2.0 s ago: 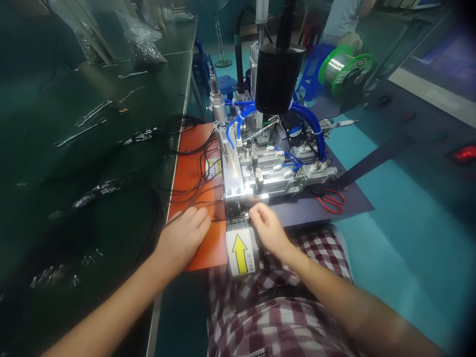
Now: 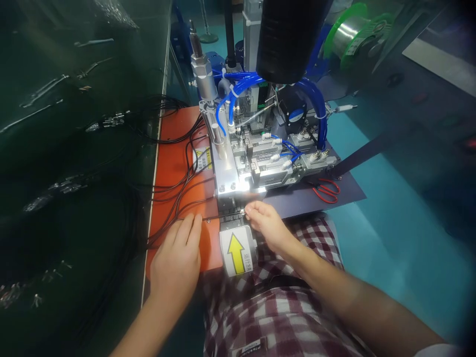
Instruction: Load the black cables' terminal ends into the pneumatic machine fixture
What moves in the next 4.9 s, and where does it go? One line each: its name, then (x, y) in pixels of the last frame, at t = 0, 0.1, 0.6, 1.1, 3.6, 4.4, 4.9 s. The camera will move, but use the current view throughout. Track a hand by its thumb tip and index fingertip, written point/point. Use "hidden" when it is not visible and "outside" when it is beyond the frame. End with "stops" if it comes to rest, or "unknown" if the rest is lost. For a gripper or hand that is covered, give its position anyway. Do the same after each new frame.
black cable with stripped wire ends: hidden hidden hidden hidden (102, 305) (227, 268) (242, 233)
left hand: (187, 240)/(197, 218) (186, 240)/(197, 218) (189, 239)/(197, 218) (189, 238)/(198, 217) (95, 318)/(127, 290) (226, 283)/(233, 245) (241, 242)/(247, 227)
right hand: (243, 207)/(249, 215) (243, 206)/(249, 215) (246, 206)/(252, 217) (282, 229)/(289, 241) unknown

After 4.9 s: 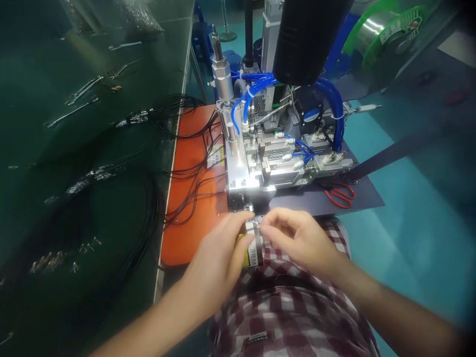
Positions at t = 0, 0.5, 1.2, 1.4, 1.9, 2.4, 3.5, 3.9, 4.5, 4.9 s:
left hand: (248, 236)/(254, 222) (247, 224)/(254, 223) (251, 220)/(249, 229) (250, 219)/(248, 231) (251, 219)/(250, 228) (251, 217)/(249, 227) (251, 218)/(250, 227) (249, 218)/(247, 227) (252, 220)/(250, 228) (252, 220)/(249, 229)
right hand: (262, 227)/(264, 236) (257, 217)/(258, 220) (254, 224)/(257, 233) (252, 225)/(254, 233) (252, 222)/(256, 224) (252, 223)/(257, 227) (256, 215)/(257, 223) (253, 217)/(255, 226) (253, 223)/(256, 228) (255, 226)/(256, 229)

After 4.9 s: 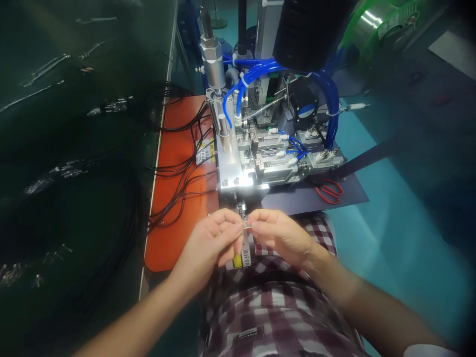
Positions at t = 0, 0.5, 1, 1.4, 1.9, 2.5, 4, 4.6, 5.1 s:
black cable with stripped wire ends: (245, 227) (251, 234) (245, 226) (243, 225) (242, 226) (242, 222) (240, 223) (244, 225) (238, 228)
left hand: (246, 221)/(243, 231) (255, 233)/(251, 241) (246, 223)/(242, 233) (244, 221)/(240, 231) (242, 222)/(239, 231) (242, 219)/(238, 229) (240, 219)/(237, 228) (246, 224)/(242, 230) (241, 222)/(236, 232)
right hand: (249, 227)/(250, 230) (254, 224)/(257, 230) (248, 226)/(249, 230) (247, 221)/(248, 229) (246, 221)/(247, 229) (256, 226)/(249, 224) (251, 228)/(245, 226) (248, 228)/(250, 226) (241, 234)/(245, 240)

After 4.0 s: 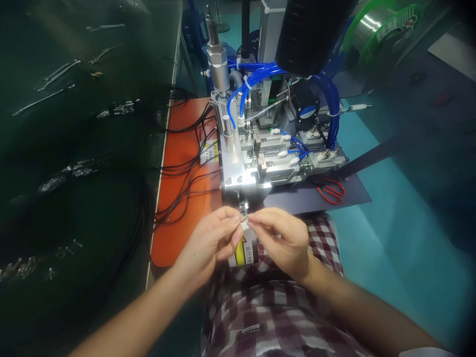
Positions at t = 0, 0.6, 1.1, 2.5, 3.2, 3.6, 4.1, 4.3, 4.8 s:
right hand: (254, 225)/(247, 222) (251, 225)/(252, 223) (244, 230)/(247, 236) (243, 220)/(250, 224) (243, 219)/(249, 224) (241, 217)/(247, 224) (240, 219)/(245, 224) (239, 217)/(243, 224) (252, 215)/(252, 220)

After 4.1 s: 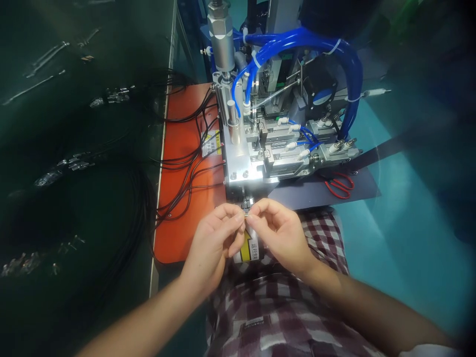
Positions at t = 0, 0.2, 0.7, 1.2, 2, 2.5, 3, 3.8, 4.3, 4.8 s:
black cable with stripped wire ends: (245, 216) (243, 217) (249, 214) (250, 207) (254, 205) (250, 204) (250, 202) stops
left hand: (244, 213)/(242, 222) (243, 212)/(240, 224) (251, 214)/(247, 218) (253, 203)/(249, 214) (256, 206)/(254, 209) (243, 209)/(251, 207) (240, 209)/(250, 204) stops
right hand: (246, 216)/(251, 222) (245, 215)/(249, 222) (259, 213)/(259, 218) (260, 197)/(261, 209) (259, 197)/(265, 211) (257, 195)/(264, 209) stops

